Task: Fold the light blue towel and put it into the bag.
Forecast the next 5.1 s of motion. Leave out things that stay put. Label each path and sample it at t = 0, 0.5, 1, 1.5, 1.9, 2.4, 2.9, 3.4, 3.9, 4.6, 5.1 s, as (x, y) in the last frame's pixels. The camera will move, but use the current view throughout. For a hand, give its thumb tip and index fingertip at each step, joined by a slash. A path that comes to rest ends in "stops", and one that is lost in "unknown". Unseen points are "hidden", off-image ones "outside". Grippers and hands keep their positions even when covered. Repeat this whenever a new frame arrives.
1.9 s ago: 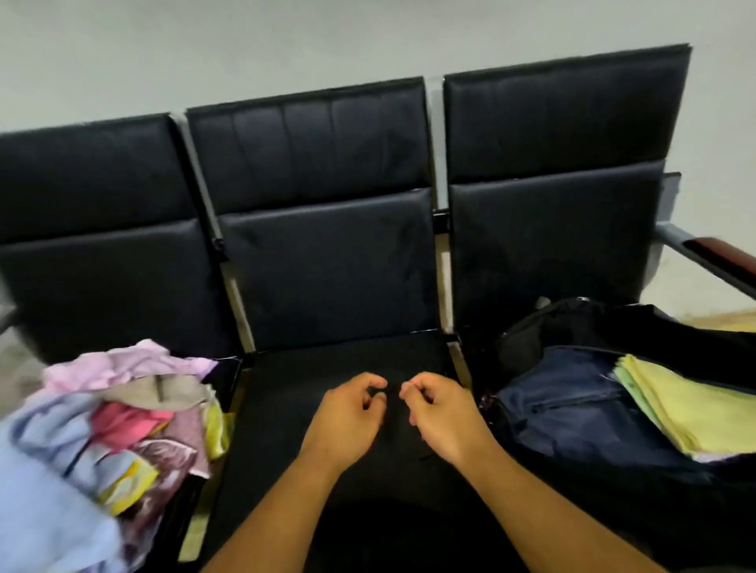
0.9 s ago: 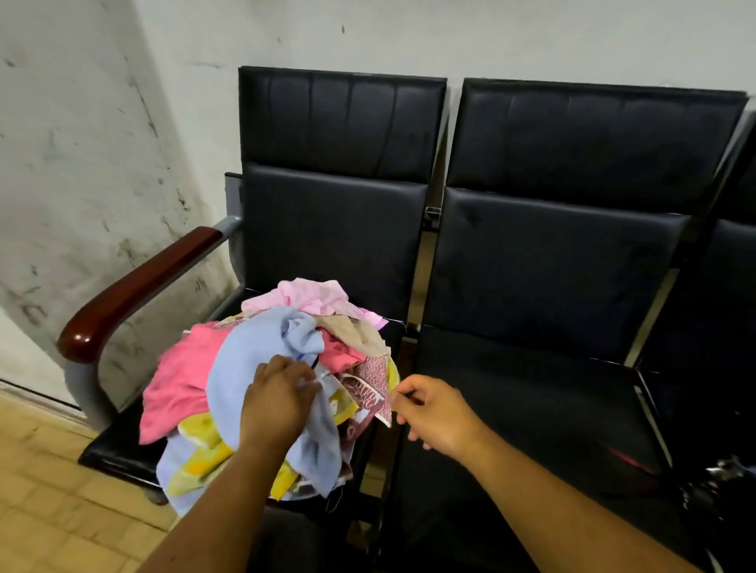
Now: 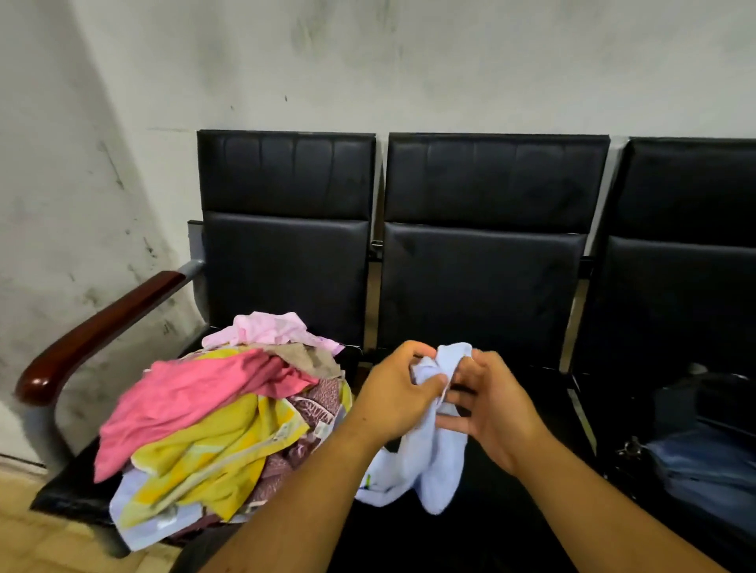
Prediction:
light blue towel: (428, 447) (440, 436) (454, 466) (459, 465) (463, 466) (444, 436) (416, 439) (458, 456) (469, 508) (434, 284) (468, 422)
left hand: (445, 375)/(439, 355) (436, 367)/(454, 364) (468, 362)/(483, 344) (479, 358)/(469, 343) (473, 376)/(469, 378) (438, 356)/(436, 368) (477, 368)/(481, 362) (418, 358)/(434, 347) (464, 495)/(455, 474) (400, 220)/(406, 207) (430, 402)/(425, 383)
right hand: (465, 355)/(434, 362) (499, 356)/(494, 358) (462, 386)/(471, 385) (484, 370)/(480, 373) (476, 381)/(477, 385) (501, 375)/(510, 403) (450, 423)/(452, 383) (510, 384)/(499, 403) (491, 465)/(498, 484) (549, 251)/(558, 252) (552, 434)/(563, 448)

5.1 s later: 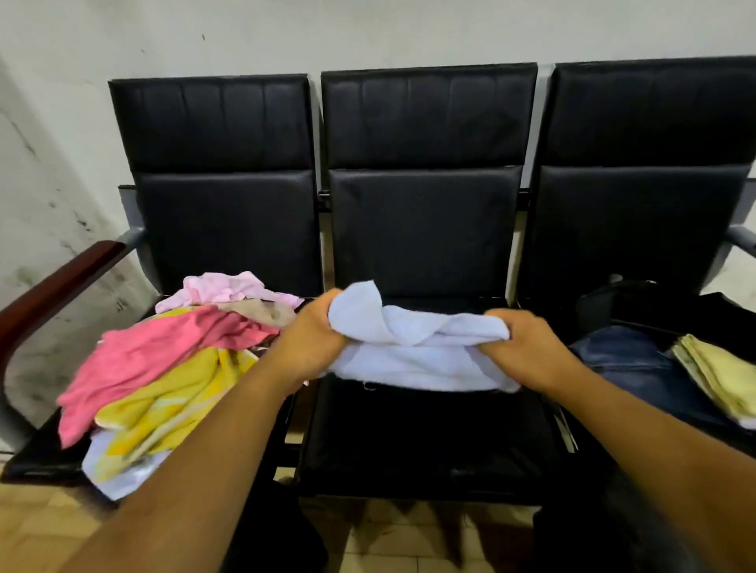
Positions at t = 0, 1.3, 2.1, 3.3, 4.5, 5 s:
light blue towel: (416, 348) (433, 418) (432, 410) stops
left hand: (367, 325)/(362, 309) (377, 362)/(365, 373) (376, 349)/(362, 328) (365, 355)/(367, 343) (359, 335)/(355, 332) (360, 328)/(361, 330)
right hand: (476, 339)/(486, 349) (472, 358)/(485, 374) (483, 344)/(486, 349) (490, 347)/(481, 334) (492, 342)/(493, 337) (495, 338)/(496, 328)

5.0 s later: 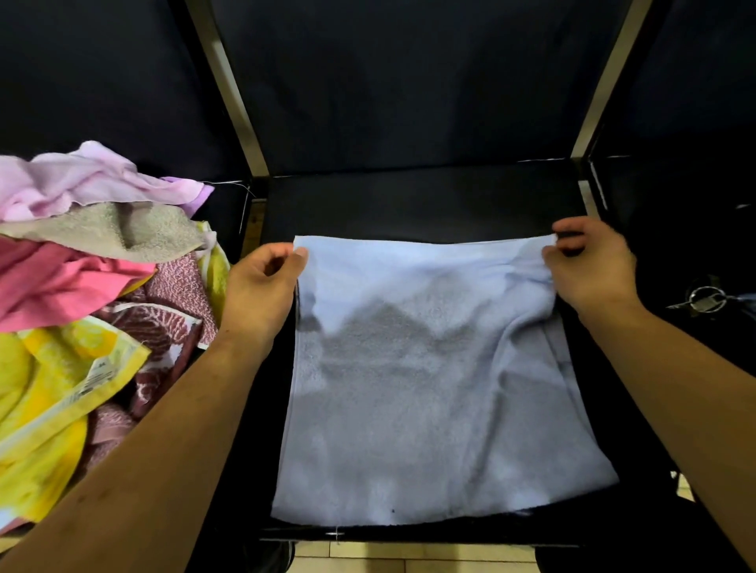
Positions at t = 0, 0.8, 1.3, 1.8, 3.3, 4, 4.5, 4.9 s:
light blue towel: (431, 378) (426, 382) (426, 381) (404, 282) (411, 396) (402, 380) (398, 391) (361, 406)
left hand: (300, 248)/(304, 251) (305, 251)/(305, 254) (294, 259)/(290, 242) (207, 159)/(183, 126) (262, 335)/(260, 319) (444, 473)/(426, 409) (371, 437)/(370, 392) (280, 414)/(296, 375)
right hand: (551, 245)/(555, 225) (529, 260)/(542, 254) (528, 241)/(537, 251) (605, 116)/(592, 152) (549, 326)/(549, 338) (527, 414)/(580, 408) (510, 400)/(513, 409) (462, 386)/(453, 387)

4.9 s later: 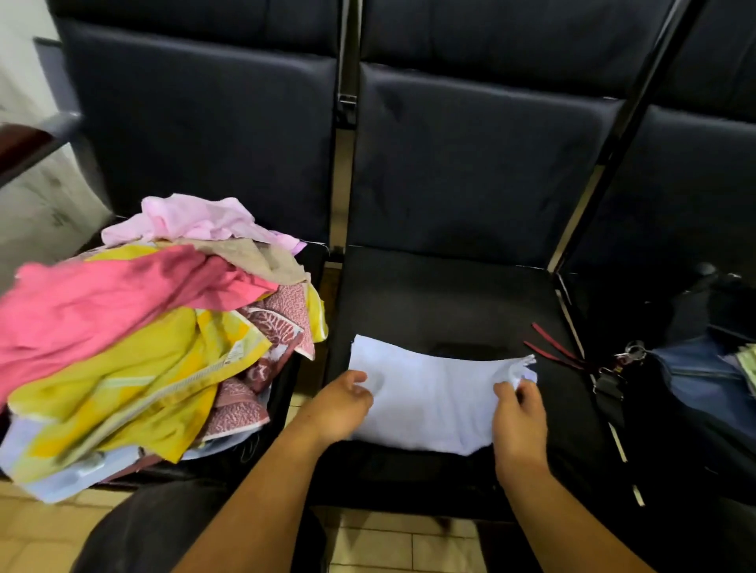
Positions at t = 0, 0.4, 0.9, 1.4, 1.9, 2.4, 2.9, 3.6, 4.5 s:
light blue towel: (428, 399) (384, 379) (379, 386) (494, 393) outside outside outside outside outside
left hand: (369, 399)/(369, 381) (354, 379)/(348, 368) (351, 396)/(343, 363) (397, 334)/(415, 366) (694, 340)/(712, 371) outside outside outside (738, 339)/(749, 313)
right hand: (501, 387)/(495, 387) (350, 430)/(363, 384) (407, 378)/(424, 400) (477, 357)/(463, 358) outside outside outside outside outside

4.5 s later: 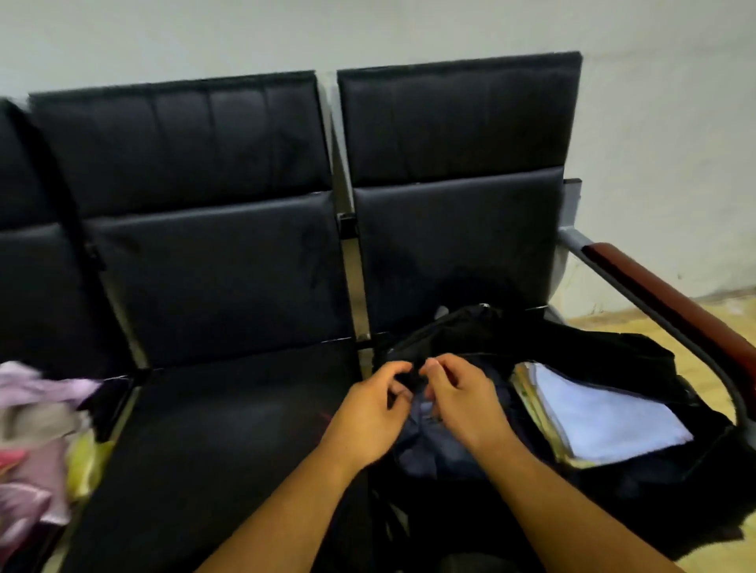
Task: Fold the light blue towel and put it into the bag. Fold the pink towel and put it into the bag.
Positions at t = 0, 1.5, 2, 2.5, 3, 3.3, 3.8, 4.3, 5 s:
pink towel: (9, 458) outside outside outside (60, 458) (101, 512) (170, 488) (143, 517) (188, 500)
left hand: (405, 394)/(414, 365) outside outside outside outside outside (62, 484)/(76, 472) (61, 492)/(78, 456) (22, 516)/(11, 517)
right hand: (429, 362)/(426, 384) outside outside outside outside outside/(4, 360) (133, 377)/(139, 387) (122, 405)/(119, 428) (217, 459)/(217, 477)

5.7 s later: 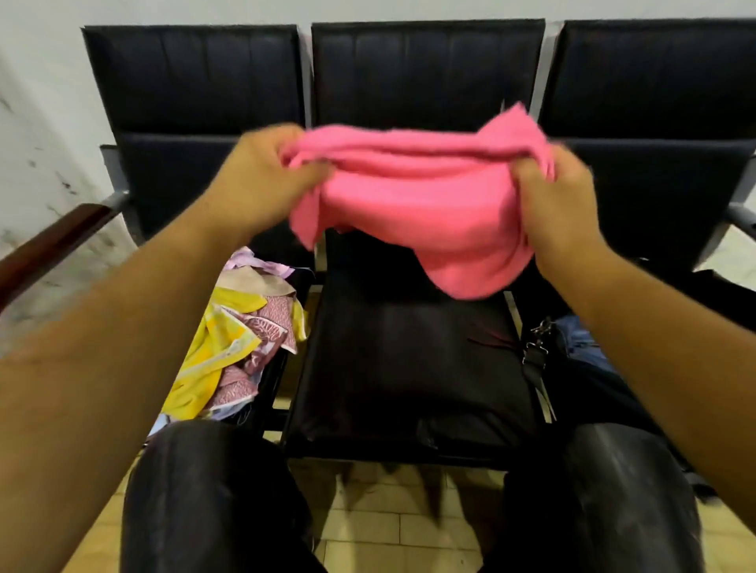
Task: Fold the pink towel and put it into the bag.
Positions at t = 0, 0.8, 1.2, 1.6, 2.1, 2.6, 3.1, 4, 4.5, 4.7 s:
pink towel: (425, 195) (437, 361) (440, 352) (443, 353) (440, 350) (432, 307) (415, 227) (397, 374) stops
left hand: (328, 172)/(326, 164) (367, 319)/(370, 315) (383, 289)/(383, 291) (376, 292)/(376, 290) (382, 290)/(380, 287) (362, 245)/(363, 246) (311, 208)/(318, 192) (313, 340)/(318, 333) (362, 351)/(365, 346) (415, 403)/(412, 382)
right hand: (520, 159)/(511, 163) (513, 331)/(501, 329) (493, 298)/(497, 313) (513, 304)/(511, 304) (494, 303)/(504, 301) (507, 268)/(505, 262) (512, 228)/(518, 227) (473, 351)/(486, 363) (465, 369)/(485, 368) (459, 392)/(486, 402)

